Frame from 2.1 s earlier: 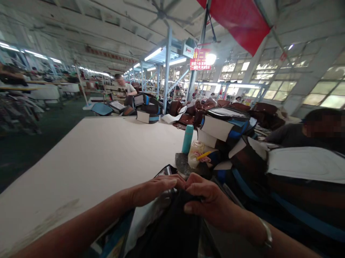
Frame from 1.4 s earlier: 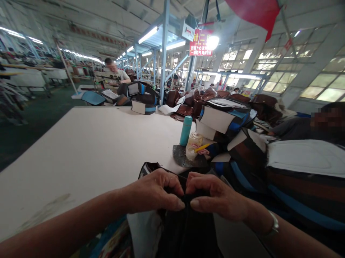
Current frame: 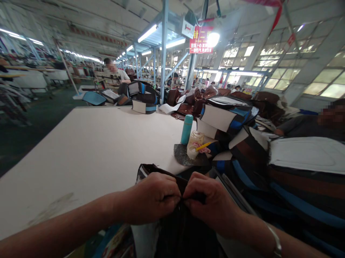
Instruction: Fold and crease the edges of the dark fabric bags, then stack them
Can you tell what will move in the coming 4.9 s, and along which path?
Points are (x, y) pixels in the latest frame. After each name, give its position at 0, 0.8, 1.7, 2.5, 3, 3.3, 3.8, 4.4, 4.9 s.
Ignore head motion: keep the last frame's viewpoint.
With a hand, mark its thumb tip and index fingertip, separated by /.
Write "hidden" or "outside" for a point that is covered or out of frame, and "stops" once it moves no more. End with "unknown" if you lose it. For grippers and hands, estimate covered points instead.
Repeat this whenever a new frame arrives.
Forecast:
dark fabric bag with blue stripe: (177, 224) (180, 228) (147, 242) (154, 241) (156, 239) (156, 239) stops
left hand: (176, 201)/(178, 209) (178, 220)/(176, 225) (153, 234)/(163, 233) (164, 231)/(167, 234) (166, 227)/(168, 230) (167, 226)/(168, 230) (167, 228)/(169, 230) (173, 229)/(168, 230) (168, 225)/(167, 231)
right hand: (192, 203)/(186, 204) (202, 230)/(190, 192) (169, 229)/(172, 220) (175, 226)/(176, 220) (178, 229)/(177, 217) (176, 227)/(176, 217) (178, 228)/(178, 219) (180, 226)/(180, 219) (180, 225)/(181, 219)

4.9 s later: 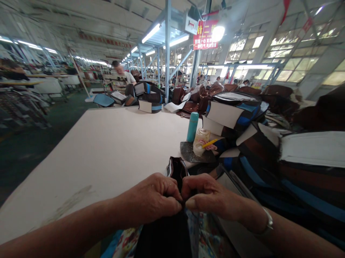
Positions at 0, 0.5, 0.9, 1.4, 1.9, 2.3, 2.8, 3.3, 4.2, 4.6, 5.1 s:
dark fabric bag with blue stripe: (170, 222) (170, 223) (169, 222) (170, 224) (169, 221) (170, 226) (175, 219) (179, 217) (186, 215) stops
left hand: (177, 211)/(177, 216) (173, 204)/(174, 212) (172, 202)/(175, 209) (172, 203)/(174, 213) (179, 194)/(176, 210) (180, 210)/(173, 220) (183, 190)/(179, 207) (181, 197)/(169, 201) (191, 200)/(179, 206) (185, 190)/(181, 203) (186, 194)/(180, 204)
right hand: (188, 211)/(189, 206) (192, 203)/(188, 205) (189, 200)/(185, 204) (187, 197)/(186, 199) (190, 211)/(185, 210) (194, 197)/(186, 197) (189, 199)/(203, 208) (190, 210)/(200, 211) (190, 209)/(205, 211) (199, 197)/(212, 206) (202, 209)/(215, 210)

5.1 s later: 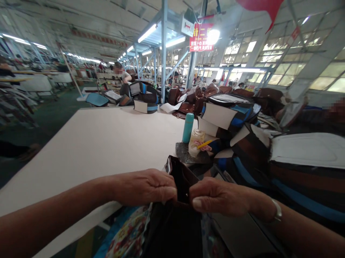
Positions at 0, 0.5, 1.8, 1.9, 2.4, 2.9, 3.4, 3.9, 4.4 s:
dark fabric bag with blue stripe: (176, 218) (176, 219) (162, 203) (163, 205) (146, 219) (166, 215) (164, 211) (160, 213) (158, 218)
left hand: (178, 197)/(172, 207) (181, 208)/(167, 211) (174, 172)/(170, 173) (177, 178)/(170, 181) (157, 180)/(158, 191) (170, 209)/(173, 202) (163, 202)/(167, 199) (157, 196)/(163, 205) (163, 194)/(153, 204)
right hand: (194, 212)/(208, 212) (191, 216)/(204, 215) (172, 194)/(177, 186) (169, 193)/(177, 188) (176, 211)/(178, 200) (183, 219)/(180, 208) (171, 207)/(175, 204) (170, 200)/(173, 199) (171, 201)/(165, 209)

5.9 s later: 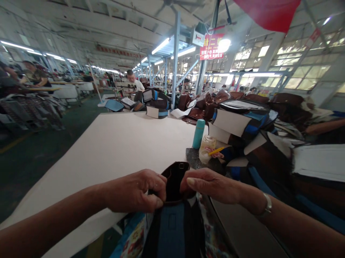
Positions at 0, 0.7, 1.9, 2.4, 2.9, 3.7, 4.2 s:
dark fabric bag with blue stripe: (174, 216) (170, 230) (175, 231) (177, 231) (177, 231) (176, 231) (182, 231)
left hand: (158, 205)/(159, 211) (177, 227)/(174, 229) (180, 225)/(174, 227) (174, 223)/(175, 228) (179, 221)/(171, 224) (191, 217)/(171, 224) (184, 225)/(177, 229)
right hand: (186, 191)/(185, 200) (190, 213)/(187, 217) (192, 213)/(190, 212) (190, 223)/(192, 213) (194, 214)/(192, 213) (195, 227)/(194, 236) (193, 220)/(195, 226)

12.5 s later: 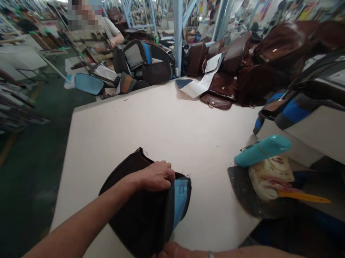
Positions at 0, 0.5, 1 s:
dark fabric bag with blue stripe: (147, 204) (146, 217) outside
left hand: (167, 183)/(174, 185) (166, 192)/(174, 189) outside

